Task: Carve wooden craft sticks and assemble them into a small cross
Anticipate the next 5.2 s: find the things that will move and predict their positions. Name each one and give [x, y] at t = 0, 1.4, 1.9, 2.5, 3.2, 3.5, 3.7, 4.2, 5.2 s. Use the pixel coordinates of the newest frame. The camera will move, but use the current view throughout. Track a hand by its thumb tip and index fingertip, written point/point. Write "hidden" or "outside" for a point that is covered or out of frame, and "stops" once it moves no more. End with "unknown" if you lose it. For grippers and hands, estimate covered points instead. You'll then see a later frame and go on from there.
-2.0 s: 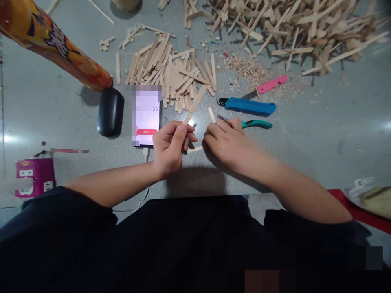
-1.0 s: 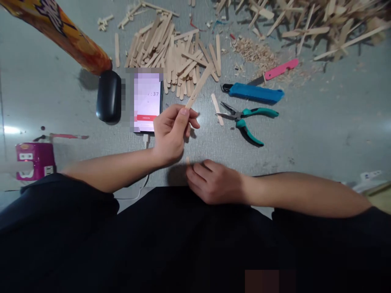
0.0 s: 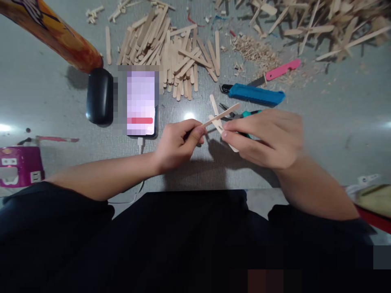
wooden craft stick: [219, 116] [217, 115] [219, 118] [218, 122] [219, 129] [215, 121] [207, 112] [207, 114] [207, 117]
wooden craft stick: [224, 133] [242, 104] [213, 122] [210, 127] [210, 133] [205, 126] [200, 122] [200, 121] [221, 109]
left hand: [205, 128]/[206, 137] [207, 123]/[205, 127] [208, 127]/[206, 130] [208, 130]/[205, 135] [214, 134]/[204, 139] [211, 125]/[200, 132] [206, 120]/[196, 124] stops
right hand: [230, 139]/[224, 144] [237, 120]/[243, 114] [215, 132]/[218, 131] [211, 136]/[216, 129] [211, 140]/[214, 134] [236, 121]/[235, 113] [239, 116]/[244, 108] [230, 139]/[239, 114] [227, 125]/[230, 133]

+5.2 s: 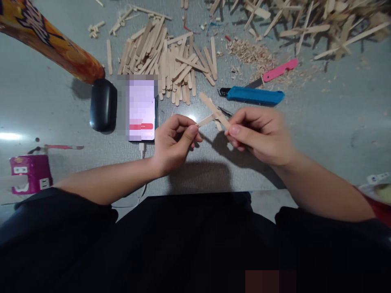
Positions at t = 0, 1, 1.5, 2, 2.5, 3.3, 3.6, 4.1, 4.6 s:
wooden craft stick: [205, 122] [195, 123] [195, 119] [207, 129] [211, 133] [194, 116] [199, 120] [200, 119] [207, 125]
wooden craft stick: [218, 115] [207, 133] stops
teal-handled needle-nose pliers: [235, 119] [235, 119] [243, 119] [215, 128] [216, 131] [223, 128] stops
left hand: [202, 127]/[195, 131] [202, 132]/[197, 135] [201, 129]/[197, 133] [207, 138]/[208, 135] [215, 145]/[211, 144] [196, 126]/[194, 132] [202, 128]/[198, 134] [199, 128]/[198, 133] [205, 133]/[206, 137]
right hand: [224, 129]/[228, 137] [212, 141]/[220, 129] [243, 130]/[244, 119] [220, 135]/[215, 122] [209, 141]/[207, 123] unknown

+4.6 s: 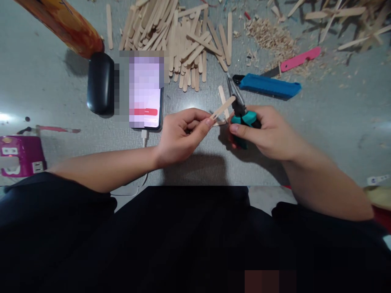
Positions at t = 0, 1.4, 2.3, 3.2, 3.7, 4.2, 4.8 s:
wooden craft stick: [219, 112] [223, 123] [223, 131] [226, 125] [223, 114] [221, 113] [217, 112]
teal-handled needle-nose pliers: [244, 116] [232, 132] [231, 136] [232, 135] [233, 129] [234, 127] [231, 126]
left hand: [217, 121]/[215, 127] [214, 131]/[217, 130] [211, 139]/[221, 131] [217, 136]/[218, 137] [218, 128]/[213, 131] [223, 123]/[212, 129] [222, 122]/[212, 129]
right hand: [221, 131]/[233, 133] [234, 137]/[228, 124] [232, 137]/[226, 132] [231, 143]/[225, 134] [219, 137]/[223, 136] [216, 139]/[223, 138] [213, 137]/[224, 137]

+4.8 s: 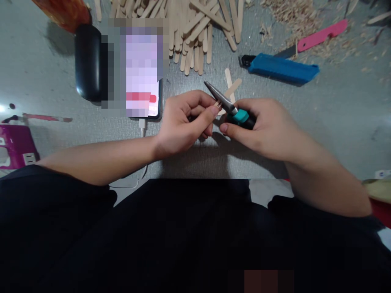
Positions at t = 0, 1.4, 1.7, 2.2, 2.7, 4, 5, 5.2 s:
wooden craft stick: [225, 97] [224, 97] [226, 98] [225, 86] [209, 72] [233, 107] [203, 77] [202, 74]
teal-handled needle-nose pliers: [238, 115] [236, 115] [239, 116] [239, 113] [262, 95] [265, 85] stops
left hand: [231, 108]/[217, 117] [231, 106]/[210, 116] [233, 107]/[212, 117] [224, 102]/[211, 108] [210, 87]/[204, 94] [224, 123]/[215, 124] [208, 87]/[200, 98] [201, 87]/[197, 100]
right hand: [217, 127]/[229, 127] [216, 129]/[230, 130] [218, 133]/[225, 126] [221, 129]/[221, 113] [246, 105]/[253, 91] [218, 116]/[232, 121] [219, 114]/[222, 112] [219, 114]/[223, 117]

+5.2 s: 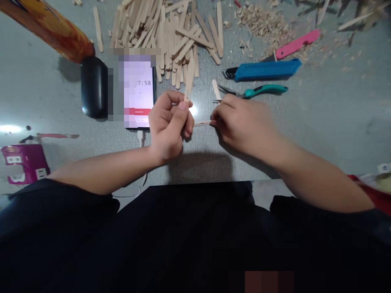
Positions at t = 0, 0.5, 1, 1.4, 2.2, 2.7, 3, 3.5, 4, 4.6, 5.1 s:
wooden craft stick: [188, 90] [199, 95] [210, 103] [213, 107] [213, 107] [214, 107] [218, 108] [207, 112] [201, 111] [187, 101] [187, 101]
wooden craft stick: [204, 124] [213, 111] [210, 112] [208, 114] [209, 114] [209, 113] [210, 111] [205, 110] [203, 111] [189, 99] [189, 99]
left hand: [187, 101]/[187, 111] [191, 103]/[192, 115] [203, 111]/[202, 120] [209, 115]/[205, 124] [210, 116]/[207, 123] [206, 116]/[207, 123] [203, 117]/[208, 113] [207, 131]/[194, 89] [205, 124]/[199, 99] [211, 149]/[218, 130] [217, 151]/[230, 124]
right hand: [210, 121]/[215, 123] [214, 119]/[226, 120] [215, 121]/[225, 120] [211, 122]/[222, 121] [215, 119]/[220, 119] [215, 118]/[220, 118] [216, 117]/[220, 117] [212, 116]/[219, 116] [210, 116]/[217, 118] [234, 96]/[237, 97] [248, 76]/[253, 68]

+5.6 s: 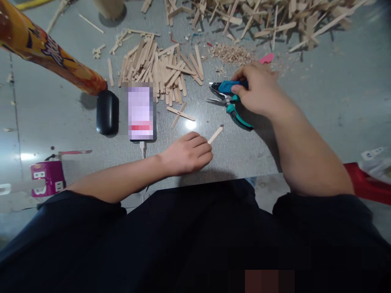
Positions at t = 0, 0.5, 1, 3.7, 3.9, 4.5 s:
wooden craft stick: [213, 138] [216, 146] [205, 127] [201, 137] [202, 138] [202, 143]
blue utility knife: [239, 86] [245, 77] [251, 69] hidden [260, 127] [246, 140]
left hand: [208, 153]/[207, 156] [204, 153]/[207, 155] [195, 137]/[195, 141] [193, 156]/[210, 128] [197, 157]/[210, 127] [203, 159]/[210, 132]
right hand: [228, 90]/[233, 83] [236, 86]/[239, 75] [242, 77]/[249, 66] unknown

